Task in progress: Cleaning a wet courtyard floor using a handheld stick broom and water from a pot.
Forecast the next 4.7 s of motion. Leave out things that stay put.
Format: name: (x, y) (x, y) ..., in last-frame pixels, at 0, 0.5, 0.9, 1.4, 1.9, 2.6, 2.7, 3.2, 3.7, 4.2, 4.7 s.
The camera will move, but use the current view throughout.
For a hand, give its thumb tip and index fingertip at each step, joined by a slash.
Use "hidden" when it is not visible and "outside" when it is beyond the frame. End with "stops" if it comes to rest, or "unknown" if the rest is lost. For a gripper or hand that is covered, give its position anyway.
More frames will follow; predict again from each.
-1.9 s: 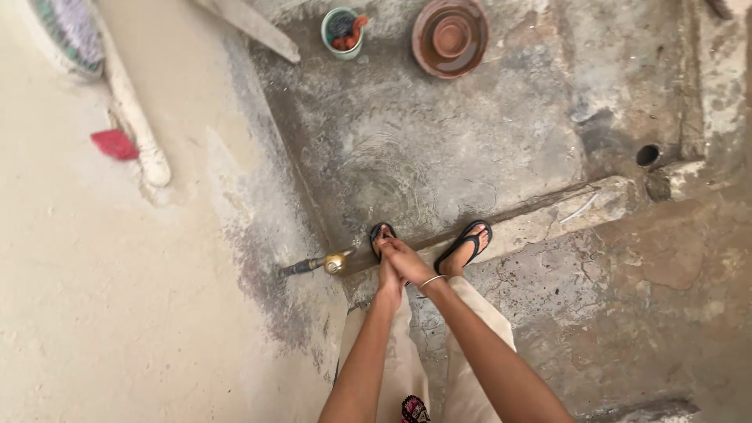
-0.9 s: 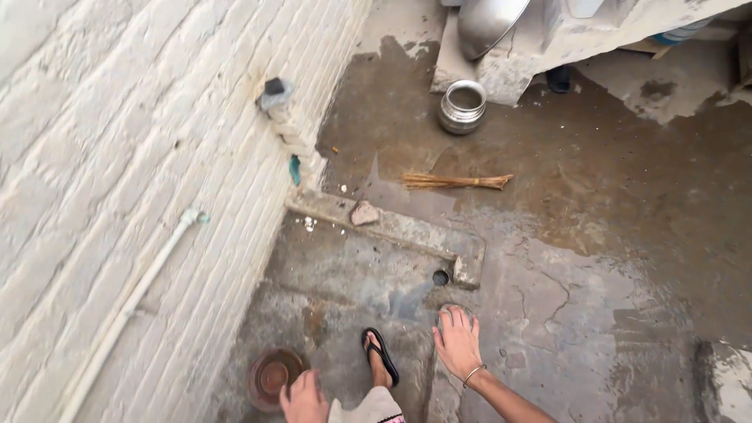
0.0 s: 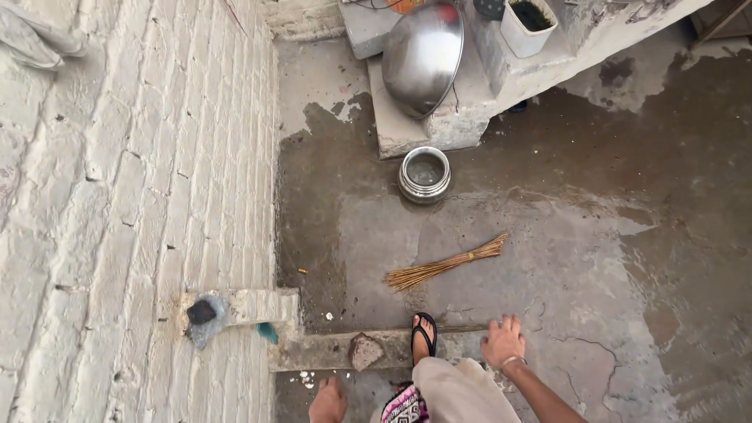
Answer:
round steel water pot: (424, 175) (424, 175) (424, 175) (424, 175) (431, 176) (425, 182) (426, 181) (476, 222) (502, 328) outside outside
left hand: (343, 390)/(337, 374) (346, 244)/(346, 236) (341, 179)/(341, 178) (377, 135)/(376, 133) (414, 167)/(418, 155) (417, 158)/(419, 155) (419, 156)/(415, 158) (478, 188)/(478, 191) (550, 308)/(545, 306) outside outside
right hand: (483, 337)/(489, 322) (465, 238)/(472, 230) (459, 193)/(472, 189) (440, 153)/(443, 156) (442, 188)/(450, 194) (442, 196)/(445, 206) (444, 197)/(446, 206) (478, 257)/(468, 256) (477, 381)/(463, 372) outside outside

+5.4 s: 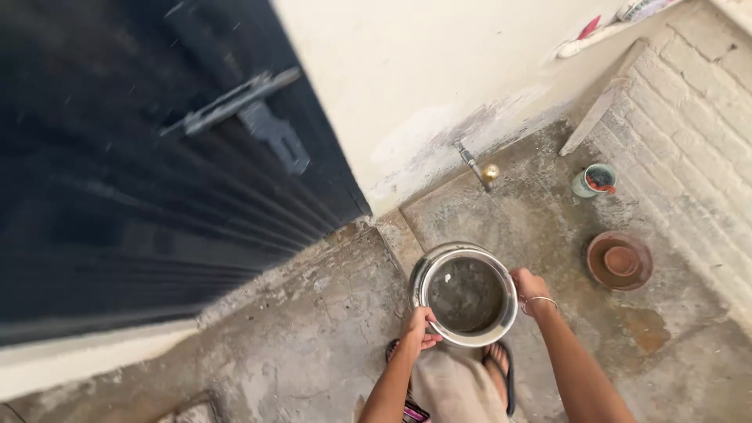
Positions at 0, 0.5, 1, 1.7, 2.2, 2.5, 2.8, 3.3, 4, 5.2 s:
round steel water pot: (464, 294) (443, 239) (474, 237) (471, 231) stops
left hand: (431, 311)/(432, 316) (413, 242)/(411, 246) (440, 249)/(441, 252) (457, 227)/(459, 231) (437, 231)/(441, 235) (351, 265)/(351, 269) (415, 273)/(396, 270) (504, 403)/(524, 389) outside outside
right hand: (513, 269)/(510, 278) (477, 239)/(475, 240) (512, 234)/(506, 241) (468, 227)/(465, 220) (537, 276)/(539, 276) (570, 381)/(562, 393) outside outside outside outside

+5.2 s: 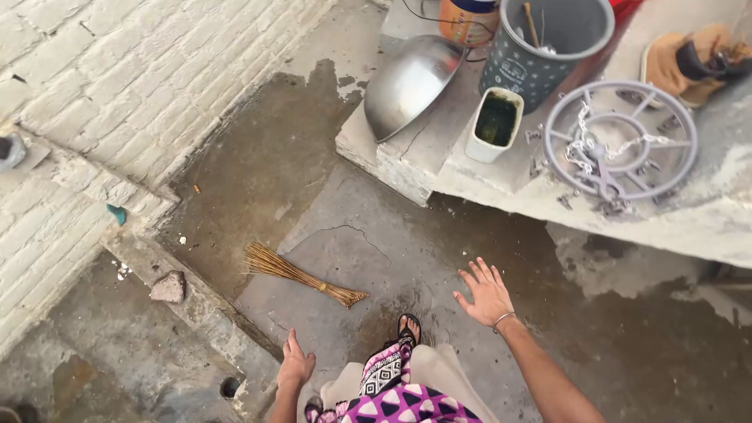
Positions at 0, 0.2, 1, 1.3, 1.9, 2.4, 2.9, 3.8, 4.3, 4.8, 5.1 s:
straw stick broom: (303, 276) (303, 276) (303, 276) (303, 276) (303, 276) (300, 279) (330, 209) (289, 227) (326, 272) (329, 261) (348, 306)
left hand: (310, 355)/(287, 327) (325, 344)/(301, 318) (295, 344)/(288, 337) (282, 362)/(282, 362) (334, 353)/(332, 350) (315, 319)/(314, 317) (301, 323)/(302, 321) (298, 332)/(298, 337) (320, 341)/(320, 342) (319, 352)/(317, 355) (319, 349)/(319, 349)
right hand: (455, 294)/(461, 271) (442, 271)/(445, 249) (390, 258)/(392, 241) (363, 270)/(371, 266) (329, 308)/(338, 303) (321, 295)/(325, 282) (338, 233)/(347, 227) (305, 241)/(309, 234) (349, 262)/(344, 256) (357, 269)/(355, 257) (371, 292)/(360, 285)

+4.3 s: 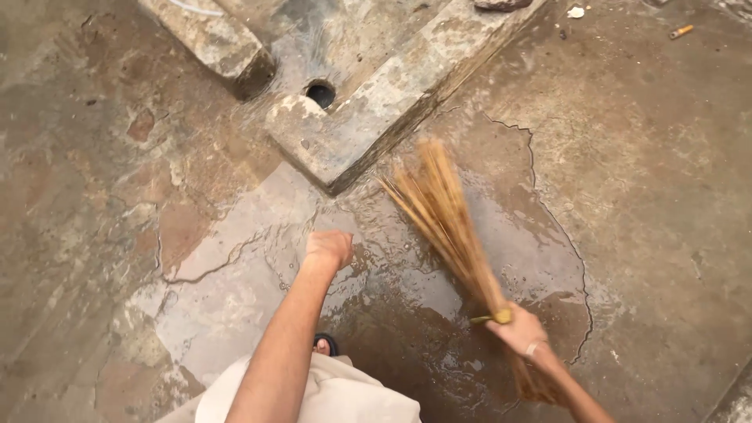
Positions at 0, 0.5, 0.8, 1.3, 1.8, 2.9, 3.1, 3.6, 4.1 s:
straw stick broom: (472, 268) (492, 274) (405, 304) (340, 302) (223, 339) (217, 298) (279, 205) (314, 253) (342, 193)
left hand: (347, 248)/(345, 247) (326, 246)/(323, 241) (333, 247)/(333, 245) (246, 281)/(245, 278) (251, 296)/(243, 293) (259, 275)/(256, 269) (251, 281)/(246, 278) (258, 276)/(252, 271) (264, 267)/(260, 266)
right hand: (491, 323)/(500, 309) (469, 329)/(493, 328) (424, 363)/(439, 335) (379, 358)/(381, 324) (245, 360)/(259, 328) (246, 304)/(248, 284) (290, 242)/(309, 223) (332, 266)/(346, 248) (347, 247)/(369, 237)

